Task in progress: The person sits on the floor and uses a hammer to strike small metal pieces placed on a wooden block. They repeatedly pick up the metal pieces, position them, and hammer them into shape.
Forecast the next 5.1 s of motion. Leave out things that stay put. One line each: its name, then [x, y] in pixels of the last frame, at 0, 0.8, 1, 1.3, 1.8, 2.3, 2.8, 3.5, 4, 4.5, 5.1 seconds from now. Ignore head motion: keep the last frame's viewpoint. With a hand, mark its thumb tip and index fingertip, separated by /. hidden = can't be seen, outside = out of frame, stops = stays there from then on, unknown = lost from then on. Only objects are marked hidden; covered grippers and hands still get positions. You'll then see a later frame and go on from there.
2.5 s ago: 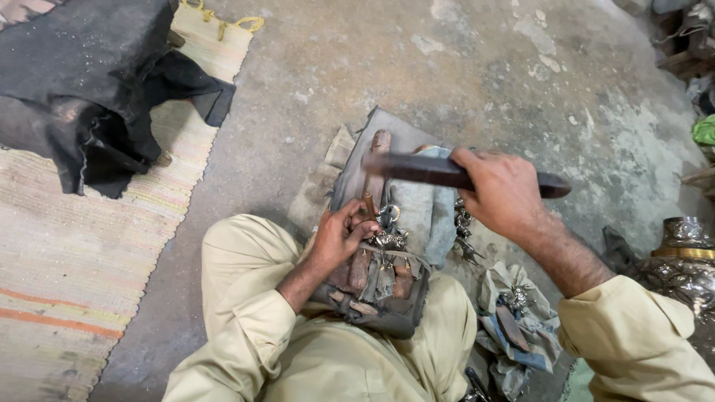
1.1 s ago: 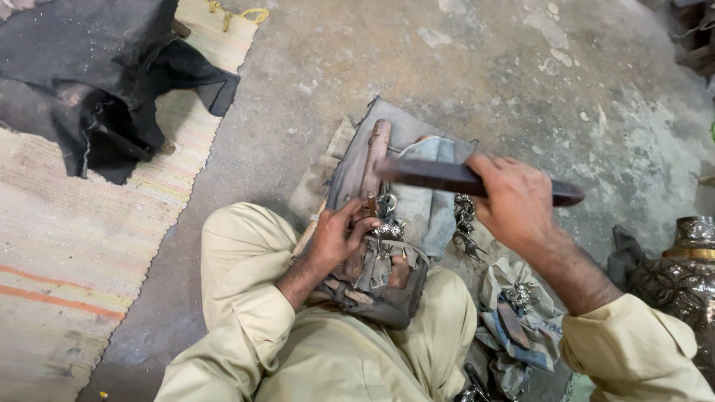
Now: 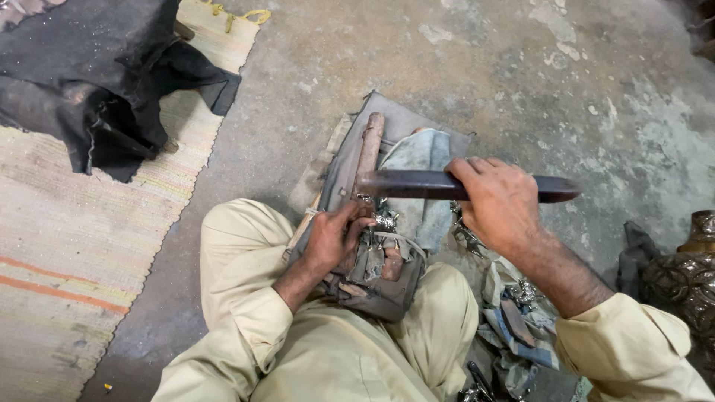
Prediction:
dark wooden mallet bar: [469, 185] [478, 195] [471, 196] [486, 206] [456, 214] [471, 214] [468, 204] [467, 209] [479, 203] [458, 214] [474, 200]
small brown chisel: [365, 209] [369, 209] [371, 219] [364, 216] [358, 212] [362, 229] [368, 218] [364, 211] [366, 217] [372, 204] [374, 207]
left hand: [367, 218]/[367, 202] [368, 222]/[368, 209] [363, 228]/[369, 216] [371, 224]/[367, 214] [368, 220]/[362, 204] [365, 229]/[362, 215] [369, 226]/[364, 216] [369, 220]/[363, 204] [369, 223]/[366, 212] [374, 220]/[373, 196] [376, 220]/[377, 203]
right hand: [471, 201]/[457, 172] [475, 205]/[465, 182] [471, 206]/[465, 177] [481, 206]/[467, 190] [450, 229]/[455, 206] [466, 227]/[455, 199] [463, 212]/[463, 184] [465, 224]/[456, 194] [475, 208]/[460, 186] [446, 230]/[455, 212] [469, 212]/[462, 182]

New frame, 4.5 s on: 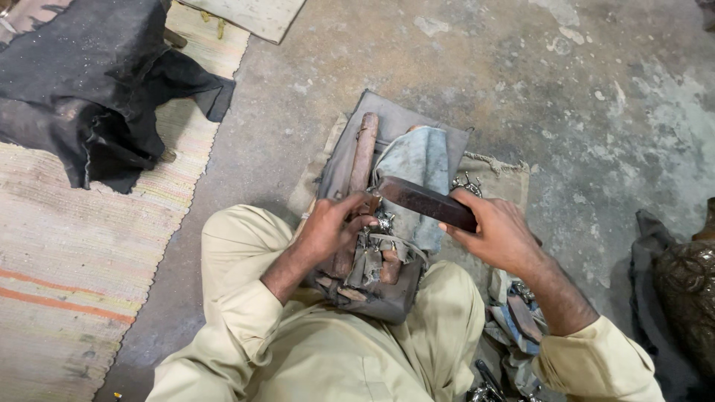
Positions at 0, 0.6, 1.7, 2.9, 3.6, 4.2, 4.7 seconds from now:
dark wooden mallet bar: [458, 212] [473, 197] [484, 195] [468, 177] [461, 208] [485, 212] [502, 200]
small brown chisel: [370, 205] [372, 208] [374, 207] [371, 203] [369, 199] [389, 211] [385, 216]
left hand: [373, 221]/[370, 197] [374, 221]/[375, 203] [370, 219]/[378, 194] [369, 217]/[372, 196] [376, 219]/[370, 199] [379, 226]/[384, 210] [382, 227]/[387, 210]
right hand: [446, 229]/[455, 210] [469, 210]/[460, 180] [478, 207]/[468, 180] [465, 188]/[448, 163] [444, 227]/[456, 210] [473, 220]/[477, 191] [487, 207]/[503, 192]

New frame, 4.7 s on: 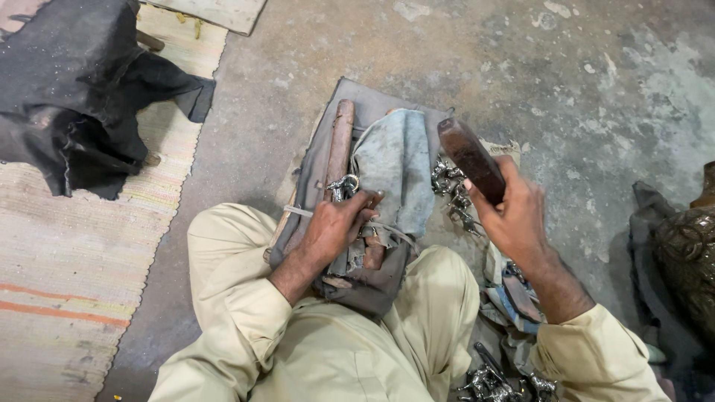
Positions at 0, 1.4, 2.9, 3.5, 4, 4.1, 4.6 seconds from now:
dark wooden mallet bar: [487, 179] [469, 174] [472, 178] [467, 167] [466, 193] [466, 190] [466, 184]
left hand: [369, 215]/[372, 198] [369, 208]/[365, 185] [366, 208]/[359, 195] [370, 209]/[366, 194] [366, 205]/[362, 187] [368, 207]/[367, 189] [368, 209]/[366, 196]
right hand: [473, 187]/[487, 171] [456, 187]/[465, 163] [464, 191]/[443, 159] [462, 181]/[461, 147] [463, 208]/[454, 179] [459, 204]/[455, 178] [461, 198]/[457, 171]

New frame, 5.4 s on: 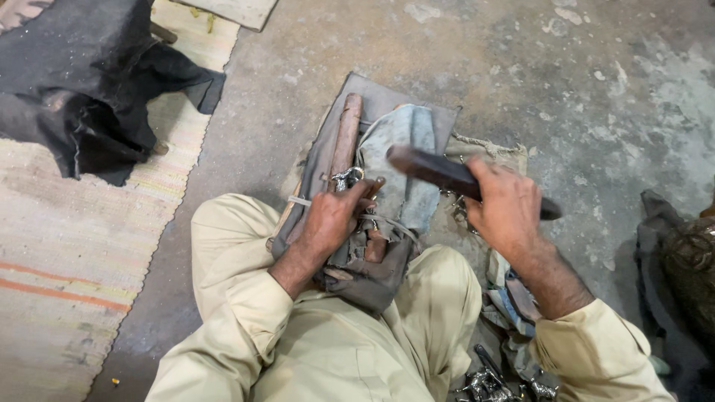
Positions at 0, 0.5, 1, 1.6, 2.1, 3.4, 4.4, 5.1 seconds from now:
dark wooden mallet bar: [474, 183] [474, 193] [474, 195] [471, 195] [467, 196] [466, 200] [447, 209] [467, 188]
left hand: [356, 206]/[368, 185] [350, 210]/[369, 188] [347, 216]/[368, 190] [347, 214]/[364, 193] [346, 217]/[361, 191] [348, 215]/[361, 192] [371, 205]/[368, 186] [371, 209]/[373, 192]
right hand: [468, 198]/[469, 169] [467, 209]/[462, 178] [471, 209]/[462, 181] [468, 204]/[456, 177] [465, 207]/[454, 180] [463, 208]/[454, 182] [431, 220]/[443, 205] [463, 203]/[455, 172]

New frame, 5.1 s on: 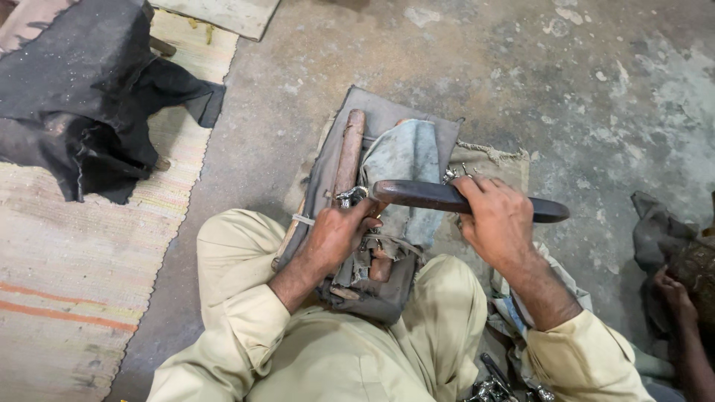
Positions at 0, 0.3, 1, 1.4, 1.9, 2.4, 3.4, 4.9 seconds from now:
dark wooden mallet bar: [471, 201] [478, 205] [478, 214] [476, 206] [478, 209] [467, 230] [478, 222] [481, 277]
small brown chisel: [377, 210] [380, 208] [383, 210] [382, 210] [382, 210] [351, 202] [318, 204] [326, 260]
silver metal animal figurine: [352, 199] [352, 199] [352, 199] [352, 199] [352, 199] [352, 199] [352, 199] [337, 195]
left hand: [375, 222]/[377, 205] [366, 222]/[379, 203] [357, 226]/[379, 205] [356, 225]/[377, 204] [360, 225]/[377, 206] [359, 215]/[358, 195] [323, 217]/[321, 203] [344, 266]/[332, 255]
right hand: [468, 215]/[459, 185] [469, 214]/[467, 189] [468, 225]/[467, 200] [464, 217]/[480, 204] [459, 219]/[478, 210] [460, 240]/[462, 221] [462, 241]/[476, 232] [378, 205]/[375, 199]

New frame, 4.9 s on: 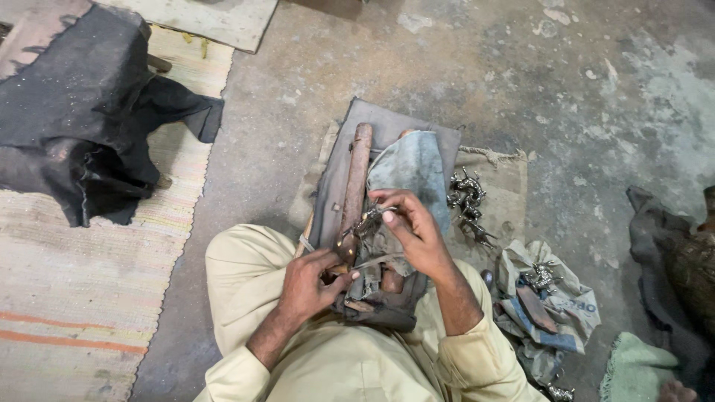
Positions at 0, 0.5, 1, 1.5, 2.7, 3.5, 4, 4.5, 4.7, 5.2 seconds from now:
small brown chisel: [335, 271] [341, 266] [338, 270] [322, 272] [328, 267] [321, 276] [320, 274] [340, 271] [344, 269] [356, 245]
silver metal animal figurine: [366, 222] [396, 227] [415, 223] [469, 235] [472, 242] [550, 401] hidden hidden hidden hidden
silver metal animal figurine: [477, 231] [477, 231] [477, 231] [477, 231] [477, 231] [477, 231] [477, 231] [469, 233] [477, 243] [389, 223]
left hand: [353, 276]/[340, 266] [357, 275]/[347, 255] [347, 268]/[347, 254] [331, 269]/[335, 255] [333, 267]/[337, 252] [330, 271]/[333, 258] [326, 273]/[330, 259] [341, 275]/[346, 257] [345, 274]/[351, 256] [370, 247]/[364, 229]
right hand: [386, 215]/[382, 209] [425, 211]/[422, 206] [416, 234]/[410, 227] [462, 254]/[460, 243] [410, 250]/[396, 244] outside [487, 260]/[496, 247] [460, 239]/[467, 226] [475, 237]/[481, 228] [401, 225]/[399, 214]

